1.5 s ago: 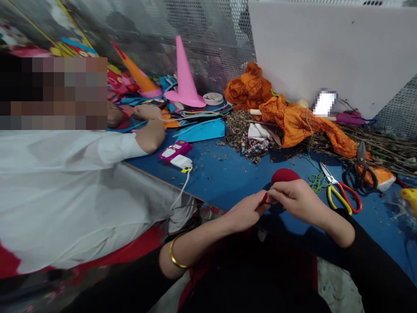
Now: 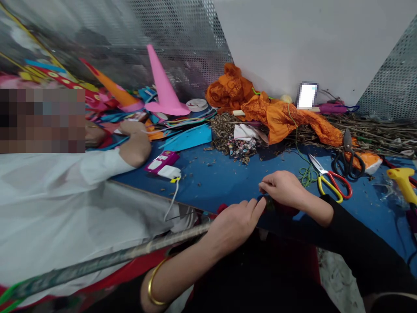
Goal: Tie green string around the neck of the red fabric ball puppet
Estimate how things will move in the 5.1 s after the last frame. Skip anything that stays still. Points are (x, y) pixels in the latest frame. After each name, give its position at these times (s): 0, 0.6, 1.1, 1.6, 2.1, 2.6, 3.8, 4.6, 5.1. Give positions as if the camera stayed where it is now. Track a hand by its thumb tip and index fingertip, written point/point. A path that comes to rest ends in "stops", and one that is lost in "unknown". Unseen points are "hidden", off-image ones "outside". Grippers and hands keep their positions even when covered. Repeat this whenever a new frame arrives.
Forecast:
red fabric ball puppet on a stick: (284, 210) (284, 211) (255, 171) (250, 174) (241, 165) (248, 167) (257, 202) (285, 215) (258, 178)
green string: (307, 176) (306, 176) (236, 182) (234, 193) (226, 187) (230, 187) (298, 175) (302, 177) (236, 190)
left hand: (250, 213)/(263, 201) (250, 215)/(263, 203) (225, 197)/(235, 184) (219, 211)/(234, 196) (217, 199)/(228, 193) (227, 198)/(235, 195) (258, 208)/(259, 207) (249, 220)/(264, 212) (233, 201)/(241, 196)
right hand: (262, 185)/(263, 195) (261, 186)/(263, 197) (270, 165)/(275, 178) (278, 163)/(273, 162) (241, 199)/(244, 213) (251, 190)/(250, 211) (251, 193)/(251, 203) (256, 197)/(256, 204) (263, 178)/(272, 193)

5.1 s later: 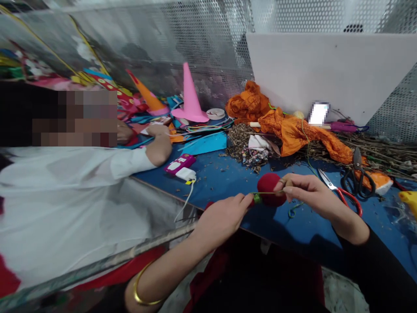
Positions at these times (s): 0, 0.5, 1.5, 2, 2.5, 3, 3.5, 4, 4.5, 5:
red fabric ball puppet on a stick: (270, 188) (273, 188) (269, 178) (273, 184) (299, 223) (304, 237) (289, 218) (280, 226) (278, 167) (283, 160)
green string: (257, 198) (254, 205) (256, 194) (258, 199) (280, 218) (284, 237) (272, 213) (258, 229) (264, 183) (261, 170)
left hand: (246, 209)/(253, 204) (246, 216)/(252, 209) (263, 210)/(260, 211) (262, 210)/(257, 211) (271, 230)/(269, 230) (267, 245)/(275, 229) (256, 224)/(262, 221) (249, 241)/(253, 231) (256, 197)/(256, 188) (267, 187)/(266, 181)
right hand: (283, 189)/(290, 205) (291, 177)/(287, 176) (263, 200)/(267, 219) (251, 229)/(256, 240) (271, 198)/(273, 205) (272, 207)/(279, 214) (272, 202)/(284, 214) (296, 164)/(296, 174) (263, 204)/(263, 192) (282, 183)/(272, 200)

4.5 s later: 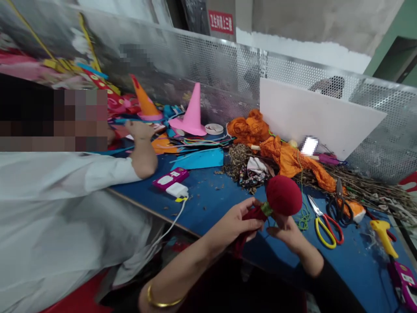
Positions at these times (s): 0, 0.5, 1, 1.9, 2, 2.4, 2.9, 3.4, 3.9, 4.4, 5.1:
red fabric ball puppet on a stick: (283, 196) (285, 188) (281, 191) (285, 199) (265, 224) (286, 235) (282, 236) (285, 221) (276, 198) (279, 203) (275, 205)
green string: (267, 209) (269, 198) (268, 201) (297, 199) (299, 200) (303, 208) (305, 212) (266, 227) (259, 211) (263, 215) (261, 211)
left hand: (266, 222)/(262, 213) (272, 213)/(269, 206) (268, 216)/(268, 207) (262, 229)/(265, 226) (262, 229)/(264, 227) (256, 235)/(264, 227) (257, 238)/(266, 232) (257, 238)/(261, 227) (258, 223)/(255, 215) (265, 230)/(263, 218) (256, 227)/(260, 214)
right hand: (266, 228)/(264, 217) (288, 211)/(277, 226) (278, 210)/(273, 223) (263, 207)/(260, 221) (263, 202)/(262, 215) (264, 206)/(266, 214) (265, 208)/(266, 217) (295, 190)/(295, 198) (261, 227)/(255, 233) (274, 222)/(267, 237) (264, 239)/(259, 248)

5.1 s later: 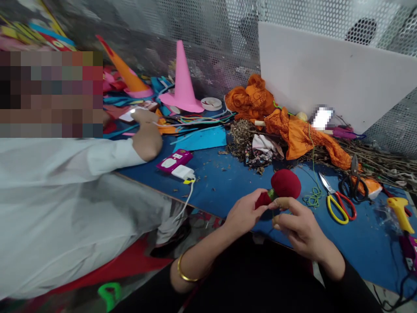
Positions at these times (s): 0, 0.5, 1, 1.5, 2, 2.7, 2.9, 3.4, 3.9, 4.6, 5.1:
red fabric ball puppet on a stick: (285, 184) (282, 207) (290, 215) (291, 199) (286, 176) (283, 178) (285, 180) (281, 171) (293, 181) (290, 182) (289, 185)
green string: (272, 194) (317, 193) (317, 193) (271, 205) (268, 189) (269, 193) (271, 194) (269, 186) (277, 194) (274, 196) (272, 200)
left hand: (266, 206)/(269, 194) (263, 212)/(266, 206) (262, 216)/(269, 210) (265, 218)/(267, 207) (270, 204)/(264, 193) (273, 206)/(270, 201) (276, 207)/(271, 203) (270, 199)/(268, 186) (270, 200)/(271, 204) (284, 212)/(282, 200) (280, 220)/(276, 212)
right hand: (277, 224)/(272, 232) (266, 187)/(268, 195) (265, 190)/(269, 197) (296, 171)/(296, 180) (274, 199)/(268, 200) (281, 198)/(278, 212) (282, 200)/(281, 214) (292, 193)/(283, 199) (277, 196)/(277, 194) (275, 199)/(275, 197) (274, 200)/(275, 200)

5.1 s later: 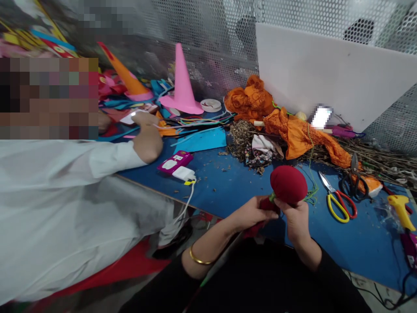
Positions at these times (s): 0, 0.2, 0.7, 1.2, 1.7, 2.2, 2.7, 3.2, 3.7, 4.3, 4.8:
red fabric ball puppet on a stick: (289, 184) (287, 186) (287, 186) (287, 181) (286, 182) (284, 181) (276, 211) (278, 214) (284, 200) (289, 187) (290, 191)
green string: (272, 199) (271, 201) (272, 199) (273, 196) (272, 193) (269, 202) (302, 175) (303, 175) (266, 205) (269, 200) (273, 204)
left hand: (281, 219)/(277, 211) (277, 217)/(275, 215) (280, 218)/(276, 207) (272, 206)/(275, 197) (267, 204)/(268, 201) (257, 212)/(260, 207) (257, 214)/(265, 205) (258, 218)/(272, 206) (256, 217)/(264, 206) (266, 217)/(264, 204) (275, 219)/(274, 209)
right hand: (274, 200)/(275, 199) (272, 201)/(274, 205) (273, 201)/(275, 199) (279, 196)/(278, 202) (268, 219)/(262, 226) (266, 187)/(260, 193) (265, 186)/(265, 195) (268, 187)/(267, 196) (306, 180)/(307, 188) (277, 213)/(272, 218) (283, 215)/(277, 232)

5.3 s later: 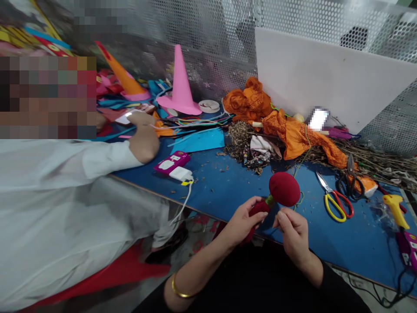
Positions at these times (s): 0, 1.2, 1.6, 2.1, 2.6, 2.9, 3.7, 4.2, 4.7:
red fabric ball puppet on a stick: (284, 189) (298, 201) (278, 187) (288, 218) (288, 182) (292, 187) (289, 189) (288, 186) (266, 214)
green string: (270, 201) (295, 178) (269, 203) (265, 220) (268, 196) (273, 200) (273, 202) (271, 212) (272, 210)
left hand: (270, 213)/(267, 204) (258, 220)/(266, 209) (252, 214)/(260, 204) (255, 231)/(260, 221) (267, 212)/(263, 200) (272, 214)/(268, 204) (270, 214)/(270, 202) (265, 216)/(269, 209) (263, 220)/(266, 211)
right hand: (278, 214)/(274, 231) (262, 194)/(264, 205) (278, 197)/(279, 214) (312, 172)/(309, 177) (274, 217)/(269, 220) (284, 234)/(271, 242) (279, 231)/(272, 247) (273, 207)/(271, 221) (267, 197)/(266, 208)

